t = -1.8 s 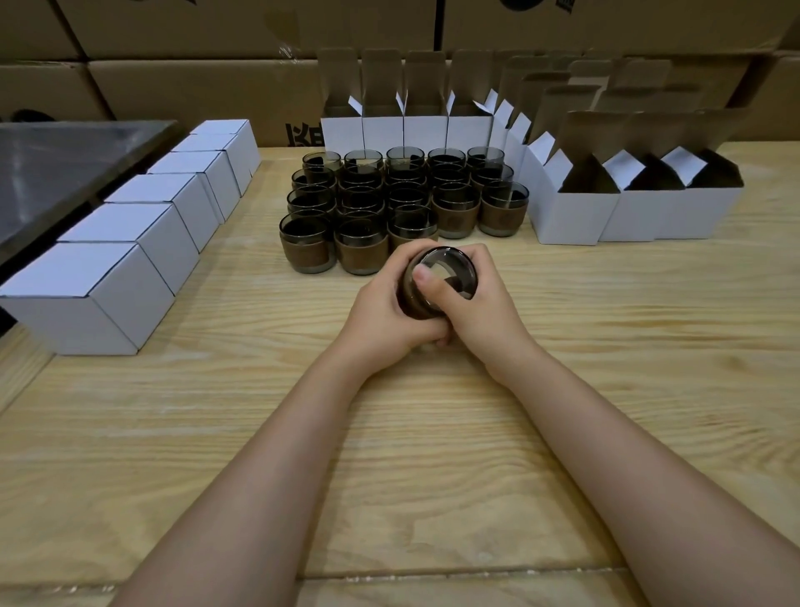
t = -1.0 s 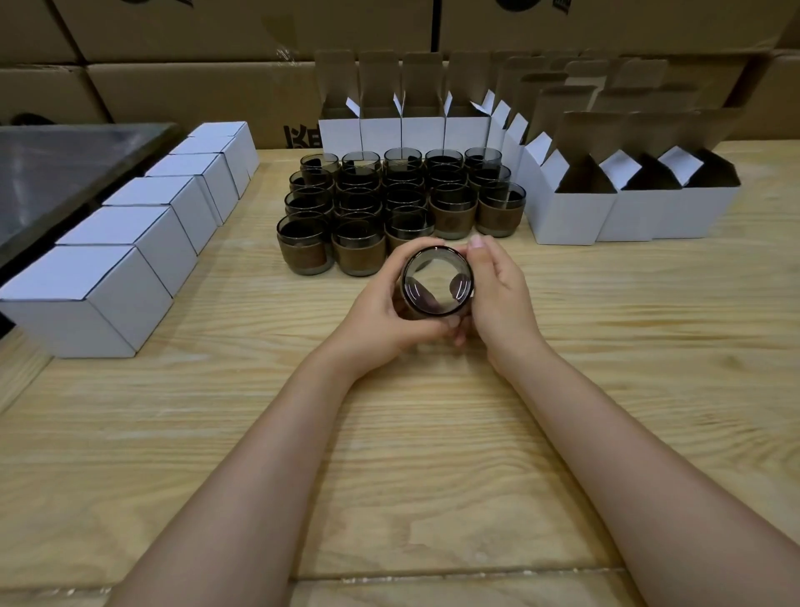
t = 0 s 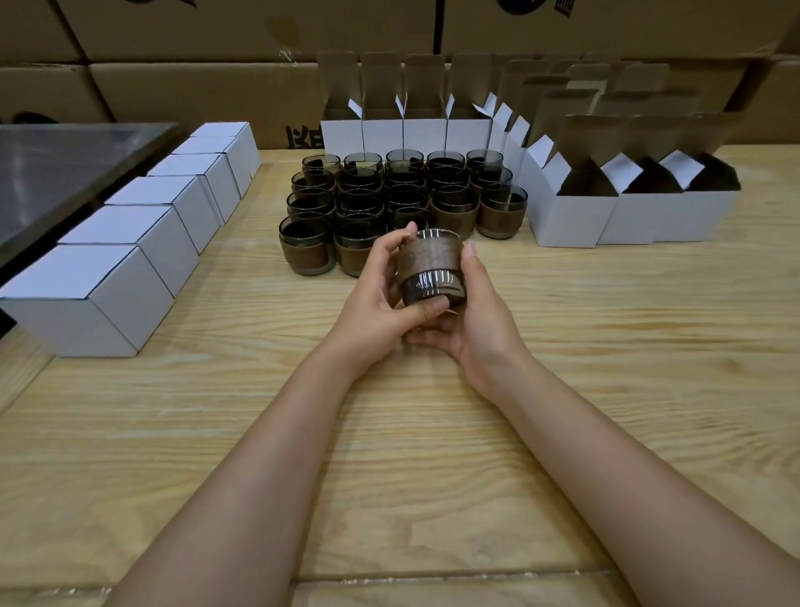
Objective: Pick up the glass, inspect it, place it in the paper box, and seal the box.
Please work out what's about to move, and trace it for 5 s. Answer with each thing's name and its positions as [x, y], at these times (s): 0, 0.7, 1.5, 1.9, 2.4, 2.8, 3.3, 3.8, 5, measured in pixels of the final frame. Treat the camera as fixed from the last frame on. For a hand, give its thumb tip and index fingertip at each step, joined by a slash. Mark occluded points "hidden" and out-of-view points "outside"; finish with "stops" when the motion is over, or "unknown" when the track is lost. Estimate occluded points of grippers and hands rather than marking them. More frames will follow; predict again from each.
left hand: [446, 305]/[420, 237] [440, 307]/[426, 235] [445, 303]/[423, 227] [439, 295]/[408, 212] [433, 295]/[413, 221] [430, 299]/[418, 219] [431, 287]/[411, 216] [425, 295]/[419, 222] [443, 291]/[399, 204]
right hand: [464, 244]/[419, 257] [405, 273]/[457, 245] [394, 285]/[462, 246] [405, 277]/[455, 251] [407, 271]/[455, 248] [396, 285]/[463, 255] [425, 265]/[448, 257] [397, 283]/[461, 243] [426, 265]/[457, 246]

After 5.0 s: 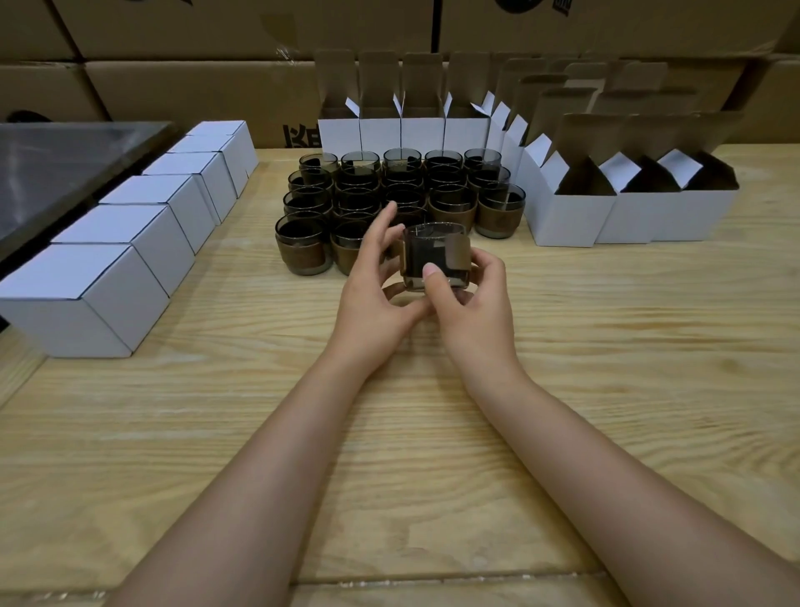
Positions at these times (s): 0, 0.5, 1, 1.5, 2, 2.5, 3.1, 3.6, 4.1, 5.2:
smoky glass with brown sleeve: [435, 257] [432, 257] [439, 262] [431, 263] [428, 264] [431, 262] [433, 274] [438, 269] [432, 281] [439, 271]
left hand: [441, 291]/[396, 203] [433, 293]/[415, 223] [445, 302]/[409, 212] [436, 303]/[420, 230] [444, 299]/[410, 207] [442, 303]/[420, 224] [460, 310]/[429, 217] [457, 308]/[422, 235] [457, 309]/[416, 248] [470, 313]/[420, 240]
right hand: [423, 265]/[454, 245] [425, 257]/[457, 241] [436, 255]/[449, 246] [424, 249]/[447, 243] [423, 260]/[447, 249] [454, 257]/[433, 254] [448, 248]/[434, 251] [460, 272]/[435, 236] [454, 298]/[427, 247] [471, 239]/[435, 239]

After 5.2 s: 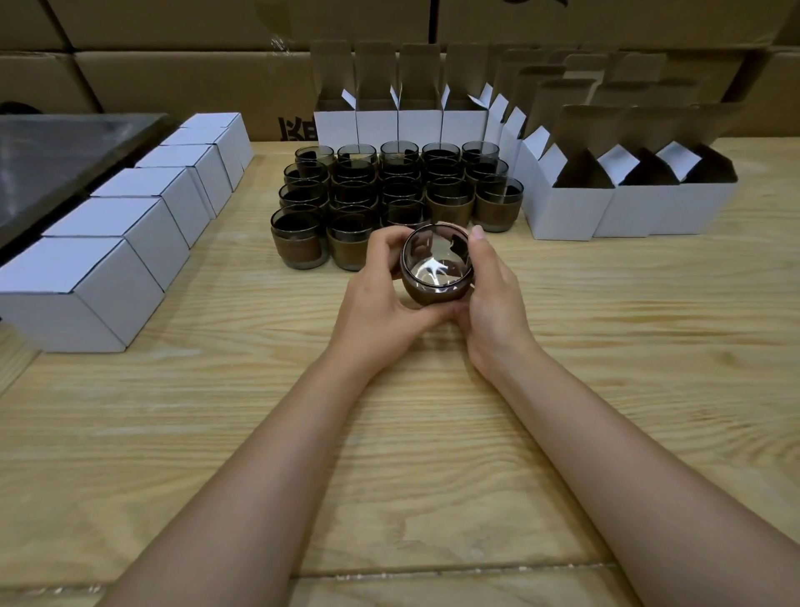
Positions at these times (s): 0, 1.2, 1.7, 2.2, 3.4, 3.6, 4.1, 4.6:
smoky glass with brown sleeve: [436, 264] [418, 267] [430, 263] [432, 265] [416, 272] [416, 275] [395, 267] [387, 265]
white paper box: [566, 202] [566, 202] [566, 202] [566, 202] [566, 202] [566, 202] [560, 199] [556, 231]
left hand: [467, 306]/[416, 233] [451, 303]/[394, 238] [468, 311]/[410, 240] [433, 295]/[409, 231] [444, 291]/[396, 242] [441, 293]/[396, 245] [420, 275]/[355, 227] [429, 260]/[382, 210]
right hand: [468, 232]/[432, 232] [444, 252]/[435, 233] [452, 233]/[432, 252] [457, 250]/[429, 238] [448, 253]/[428, 235] [444, 257]/[428, 240] [567, 207]/[584, 166] [553, 215]/[545, 213]

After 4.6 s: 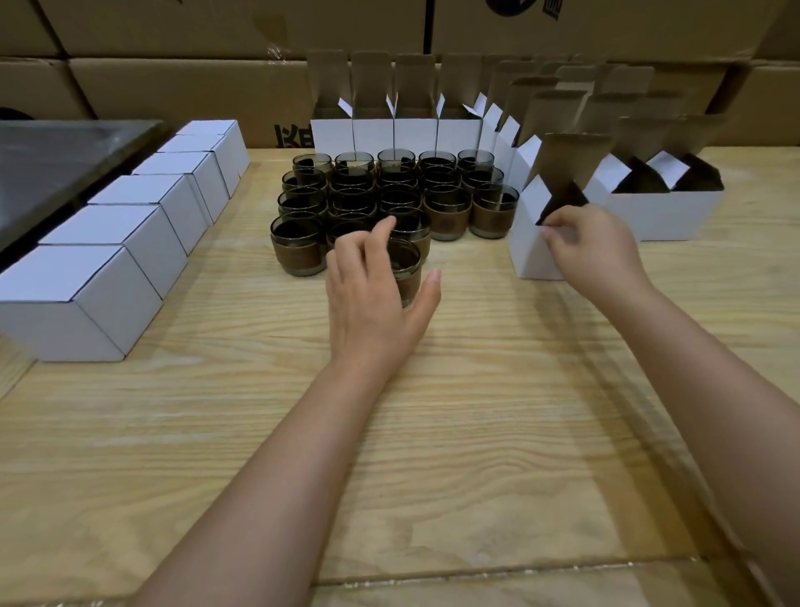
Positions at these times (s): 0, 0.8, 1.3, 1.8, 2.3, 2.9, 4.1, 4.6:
smoky glass with brown sleeve: [399, 273] [399, 273] [399, 273] [399, 273] [399, 273] [382, 275] [460, 214] [468, 268]
white paper box: [552, 238] [485, 289] [505, 295] [505, 311] [505, 316] [494, 318] [480, 295] [475, 298]
left hand: [430, 267]/[383, 218] [477, 296]/[469, 230] [458, 269]/[459, 262] [483, 286]/[462, 235] [506, 343]/[460, 240] [498, 339]/[439, 252] [487, 314]/[450, 255] [484, 311]/[447, 245]
right hand: [549, 223]/[540, 220] [491, 252]/[483, 240] [563, 263]/[540, 206] [560, 279]/[522, 225] [576, 198]/[552, 179] [372, 275]/[379, 221] [432, 185]/[442, 169] [443, 268]/[474, 247]

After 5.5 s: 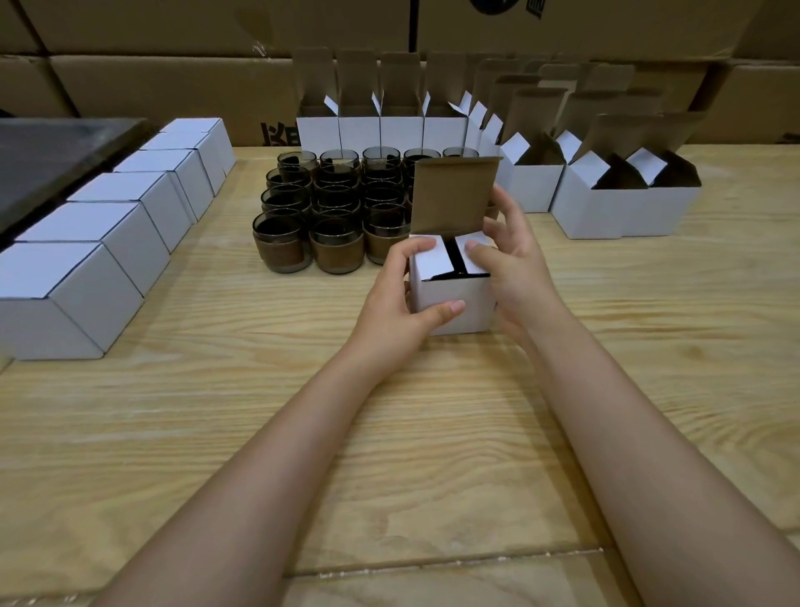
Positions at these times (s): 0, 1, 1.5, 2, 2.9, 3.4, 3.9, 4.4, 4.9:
white paper box: [452, 288] [453, 288] [450, 286] [428, 284] [214, 251] [206, 223] [235, 173] [236, 155] [229, 157]
left hand: [460, 304]/[435, 245] [451, 305]/[407, 248] [459, 306]/[439, 259] [398, 260]/[410, 256] [154, 285]/[182, 264] [189, 243]/[200, 225] [219, 205]/[235, 161] [224, 191]/[230, 134] [203, 194]/[207, 184]
right hand: [467, 246]/[480, 183] [460, 266]/[470, 250] [469, 267]/[466, 271] [464, 264]/[441, 229] [467, 261]/[443, 239] [467, 262]/[443, 241] [467, 266]/[445, 247] [465, 263]/[444, 247] [459, 262]/[442, 247]

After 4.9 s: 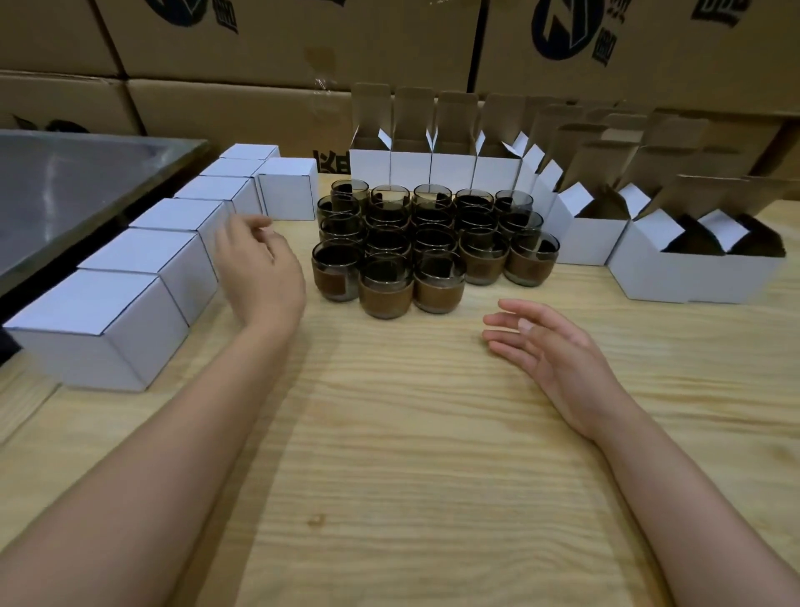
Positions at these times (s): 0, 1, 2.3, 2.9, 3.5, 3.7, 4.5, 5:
smoky glass with brown sleeve: [439, 283] [437, 282] [457, 328] [470, 341] [454, 331] [452, 333] [469, 339] [468, 341]
left hand: [260, 231]/[264, 220] [398, 305]/[404, 305] [451, 357]/[451, 291] [450, 360]/[465, 306] [461, 368]/[445, 300] [457, 370]/[445, 302] [463, 370]/[460, 312] [469, 380]/[463, 313]
right hand: [516, 323]/[498, 304] [412, 311]/[447, 266] [441, 360]/[479, 305] [441, 316]/[474, 302] [480, 316]/[456, 291] [477, 343]/[460, 293] [437, 342]/[473, 298] [485, 297]/[474, 309]

